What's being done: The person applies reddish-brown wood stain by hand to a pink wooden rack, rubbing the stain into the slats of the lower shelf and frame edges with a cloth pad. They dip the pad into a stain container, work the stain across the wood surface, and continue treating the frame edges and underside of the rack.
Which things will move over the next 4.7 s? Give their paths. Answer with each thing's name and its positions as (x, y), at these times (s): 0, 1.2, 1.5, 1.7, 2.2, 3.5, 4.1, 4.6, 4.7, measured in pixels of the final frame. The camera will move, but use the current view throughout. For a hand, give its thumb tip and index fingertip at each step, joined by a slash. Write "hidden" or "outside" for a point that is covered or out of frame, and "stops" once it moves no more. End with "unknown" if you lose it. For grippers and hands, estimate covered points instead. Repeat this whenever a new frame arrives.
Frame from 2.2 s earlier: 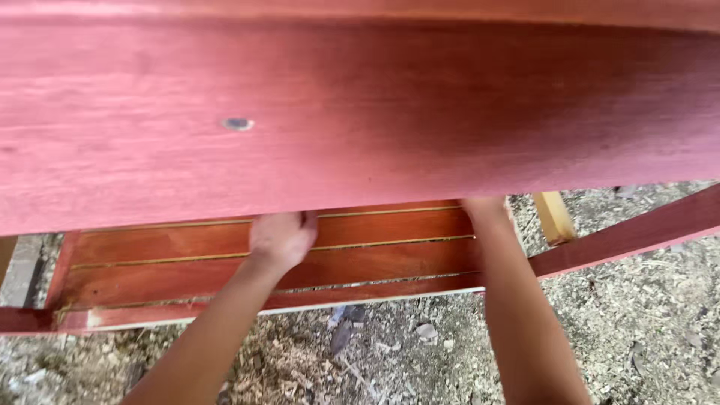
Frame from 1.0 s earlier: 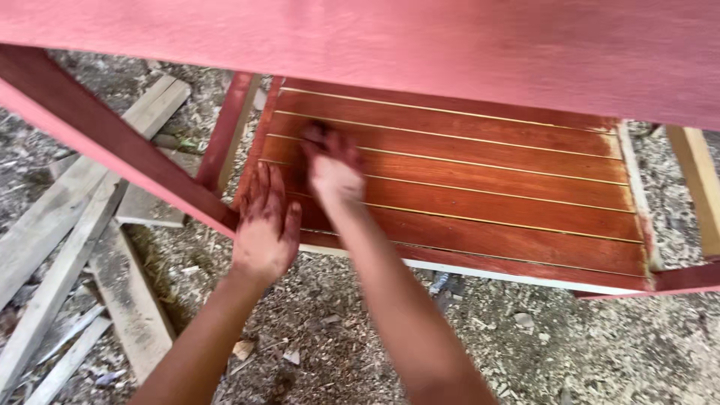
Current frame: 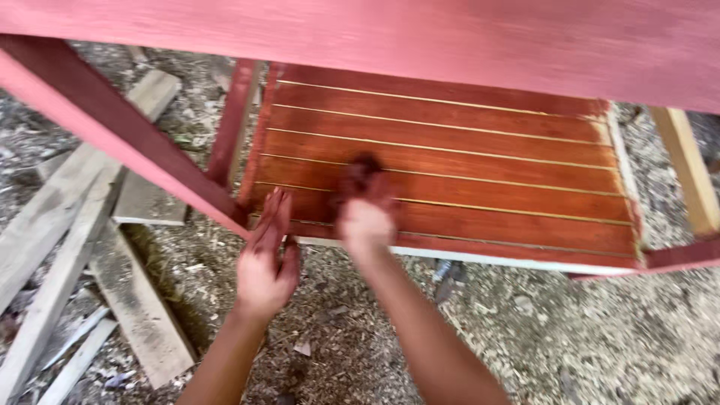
dark red stain-soaked cloth: (360, 177) (296, 202) (296, 217) (290, 219) (411, 237) (612, 282) (604, 321) (484, 280) (482, 278)
left hand: (283, 240)/(283, 196) (221, 278)/(227, 244) (225, 268)/(228, 236) (207, 274)/(216, 244) (287, 266)/(297, 243) (458, 289)/(473, 288) (472, 298)/(490, 292) (420, 266)/(439, 254) (424, 267)/(442, 254)
right hand: (345, 196)/(352, 173) (318, 242)/(298, 221) (313, 261)/(282, 231) (311, 264)/(280, 237) (418, 277)/(393, 252) (586, 298)/(602, 284) (615, 318)/(640, 313) (494, 282)/(535, 288) (471, 284)/(506, 285)

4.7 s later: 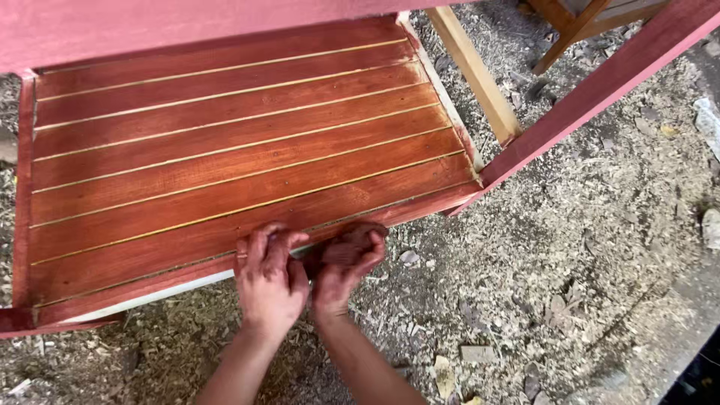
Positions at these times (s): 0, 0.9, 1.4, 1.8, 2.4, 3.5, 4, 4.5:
dark red stain-soaked cloth: (343, 244) (381, 233) (454, 210) (252, 270) (305, 246) (323, 229) (498, 196) (281, 243)
left hand: (284, 257)/(296, 237) (253, 267)/(265, 242) (234, 270)/(243, 238) (163, 294)/(166, 259) (54, 331)/(64, 298) (133, 307)/(133, 279) (200, 274)/(211, 246) (87, 357)/(81, 327)
right hand: (336, 254)/(367, 241) (389, 251)/(424, 228) (472, 203)/(480, 196) (247, 286)/(270, 265) (290, 265)/(260, 276) (323, 224)/(321, 232) (503, 216)/(472, 217) (273, 240)/(261, 250)

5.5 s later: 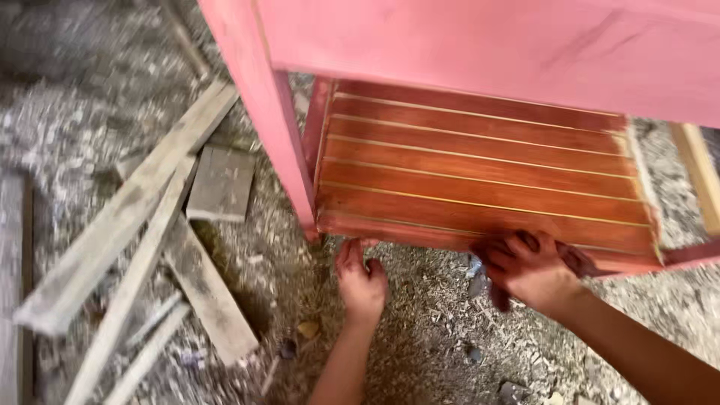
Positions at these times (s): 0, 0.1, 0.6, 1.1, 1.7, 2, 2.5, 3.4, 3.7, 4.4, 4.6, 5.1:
dark red stain-soaked cloth: (529, 256) (490, 246) (336, 245) (332, 247) (320, 249) (378, 264) (382, 264) (382, 273) (380, 272) (369, 272) (374, 271) (349, 204)
left hand: (368, 265)/(371, 246) (369, 263)/(372, 247) (301, 262)/(303, 251) (279, 253)/(279, 242) (276, 250)/(277, 238) (284, 254)/(283, 238) (283, 251)/(284, 238) (317, 256)/(311, 243) (323, 257)/(318, 244) (330, 256)/(323, 243) (323, 253)/(317, 242) (284, 243)/(279, 234)
right hand: (506, 281)/(470, 253) (475, 275)/(455, 240) (326, 263)/(340, 232) (328, 249)/(335, 240) (316, 244)/(328, 243) (402, 255)/(398, 255) (412, 262)/(406, 254) (398, 262)/(403, 256) (398, 262)/(399, 252) (394, 262)/(398, 253) (390, 257)/(393, 249) (359, 191)/(360, 182)

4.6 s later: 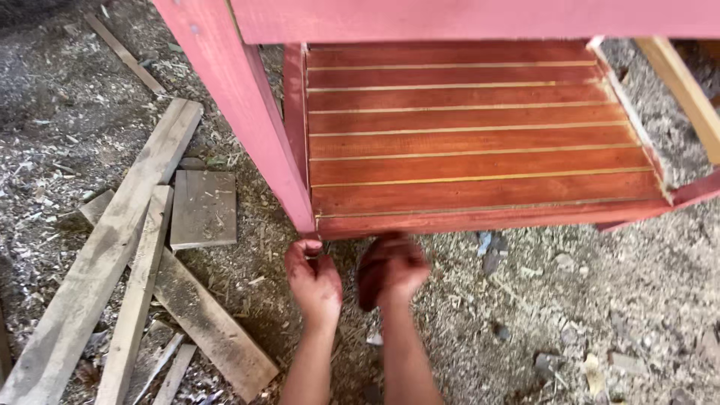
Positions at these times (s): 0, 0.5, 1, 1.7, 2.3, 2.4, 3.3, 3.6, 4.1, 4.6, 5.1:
dark red stain-soaked cloth: (380, 264) (345, 200) (332, 212) (359, 185) (624, 180) (618, 185) (351, 203) (399, 207) (334, 212) (321, 288) (312, 268)
left hand: (326, 256)/(318, 245) (284, 254)/(276, 244) (277, 251)/(268, 240) (356, 231)/(358, 216) (478, 221)/(472, 182) (500, 216)/(496, 176) (352, 187)/(340, 143) (365, 215)/(356, 180) (286, 265)/(287, 248) (270, 258)/(270, 244) (272, 252)/(273, 239)
right hand: (394, 247)/(396, 239) (352, 185)/(352, 175) (324, 219)/(322, 203) (352, 211)/(344, 184) (596, 193)/(597, 163) (601, 192)/(602, 164) (312, 222)/(316, 188) (389, 216)/(392, 188) (332, 237)/(325, 212) (333, 269)/(328, 247) (323, 244)/(325, 229)

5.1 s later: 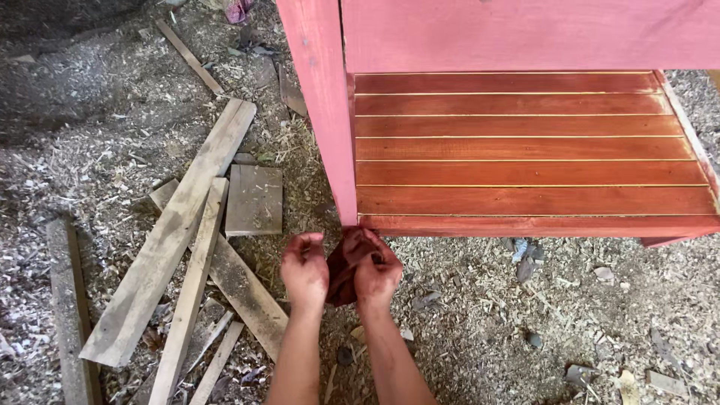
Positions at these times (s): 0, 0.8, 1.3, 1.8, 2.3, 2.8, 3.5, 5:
dark red stain-soaked cloth: (350, 263) (384, 166) (598, 163) (671, 169) (382, 149) (557, 152) (448, 176) (482, 231)
left hand: (314, 245)/(315, 234) (379, 228)/(389, 208) (477, 195)/(475, 163) (485, 188)/(482, 156) (376, 168)/(351, 140) (433, 168)/(407, 141) (396, 176)/(373, 146) (411, 184)/(393, 152)
right hand: (361, 242)/(363, 227) (361, 194)/(356, 161) (580, 172)/(578, 154) (636, 167)/(644, 156) (364, 148)/(367, 117) (560, 129)/(558, 114) (441, 200)/(443, 184) (454, 227)/(511, 234)

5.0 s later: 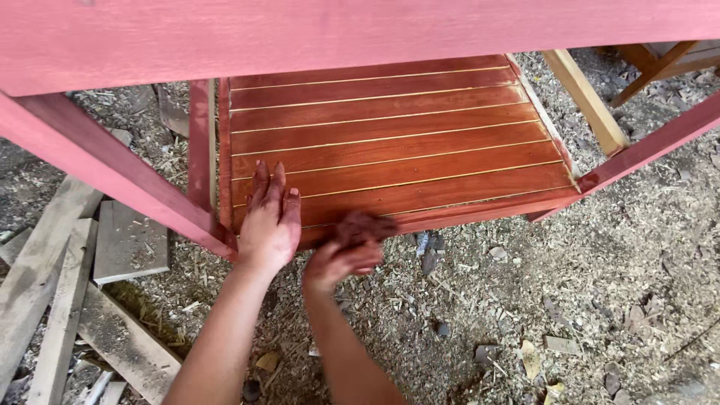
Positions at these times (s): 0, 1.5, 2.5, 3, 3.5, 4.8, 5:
dark red stain-soaked cloth: (362, 228) (546, 200) outside hidden hidden hidden hidden
left hand: (293, 192)/(275, 163) (466, 217)/(451, 187) outside/(715, 162) unknown
right hand: (333, 229)/(391, 228) (541, 190)/(555, 178) outside unknown

